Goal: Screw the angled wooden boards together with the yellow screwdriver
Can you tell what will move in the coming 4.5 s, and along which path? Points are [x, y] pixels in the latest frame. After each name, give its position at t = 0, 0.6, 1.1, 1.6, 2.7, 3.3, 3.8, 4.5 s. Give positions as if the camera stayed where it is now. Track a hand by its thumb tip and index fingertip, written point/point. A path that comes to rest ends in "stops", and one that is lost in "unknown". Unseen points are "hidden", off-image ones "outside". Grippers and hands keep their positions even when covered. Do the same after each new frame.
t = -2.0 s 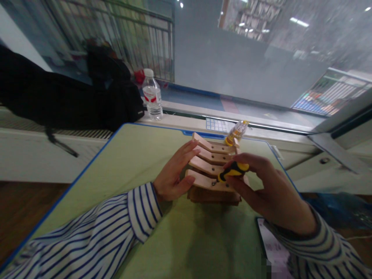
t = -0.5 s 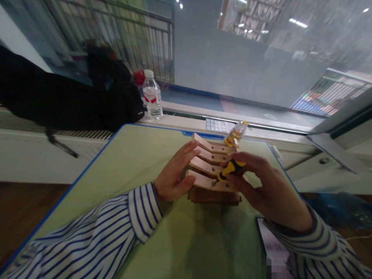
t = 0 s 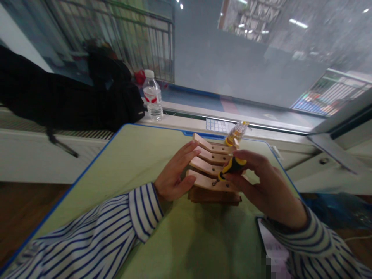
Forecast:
right hand: [231, 177]/[232, 156] [232, 181]/[230, 161] [238, 181]/[229, 165] [237, 181]/[229, 164] [234, 181]/[232, 160] [236, 179]/[230, 161] [234, 180]/[231, 163] [235, 184]/[232, 165]

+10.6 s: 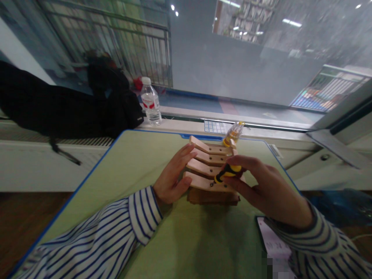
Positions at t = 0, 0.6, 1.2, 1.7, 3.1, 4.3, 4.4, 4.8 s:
left hand: [191, 180]/[198, 155] [190, 180]/[198, 155] [191, 180]/[198, 155] [192, 180]/[199, 155] [226, 183]/[223, 180] [227, 182]/[226, 180] [227, 182]/[229, 179] [230, 184]/[227, 179]
right hand: [230, 181]/[226, 165] [228, 183]/[226, 165] [233, 184]/[226, 169] [229, 184]/[225, 171] [236, 178]/[224, 153] [239, 178]/[221, 153] [244, 176]/[226, 153] [246, 174]/[230, 160]

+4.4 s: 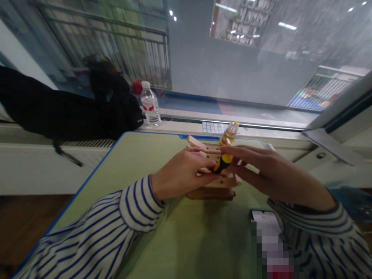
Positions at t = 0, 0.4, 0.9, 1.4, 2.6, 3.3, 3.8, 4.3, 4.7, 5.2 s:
left hand: [220, 176]/[222, 174] [223, 178]/[221, 175] [222, 176]/[222, 174] [221, 172]/[219, 172] [221, 175]/[225, 172] [220, 175]/[230, 173] [222, 176]/[226, 174] [219, 174]/[220, 174] stops
right hand: [234, 169]/[218, 150] [235, 168]/[222, 155] [233, 168]/[219, 155] [235, 164]/[219, 153] [229, 169]/[219, 153] [229, 171]/[216, 161] [226, 170]/[215, 160] [230, 170]/[216, 157] stops

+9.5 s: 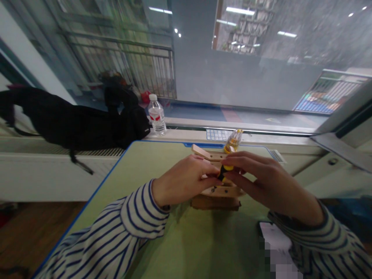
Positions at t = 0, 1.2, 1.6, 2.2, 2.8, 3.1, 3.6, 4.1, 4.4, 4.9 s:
right hand: [231, 177]/[220, 167] [236, 175]/[220, 167] [235, 174]/[223, 167] [234, 177]/[219, 162] [233, 178]/[221, 169] [232, 179]/[220, 169] [231, 182]/[217, 168] stops

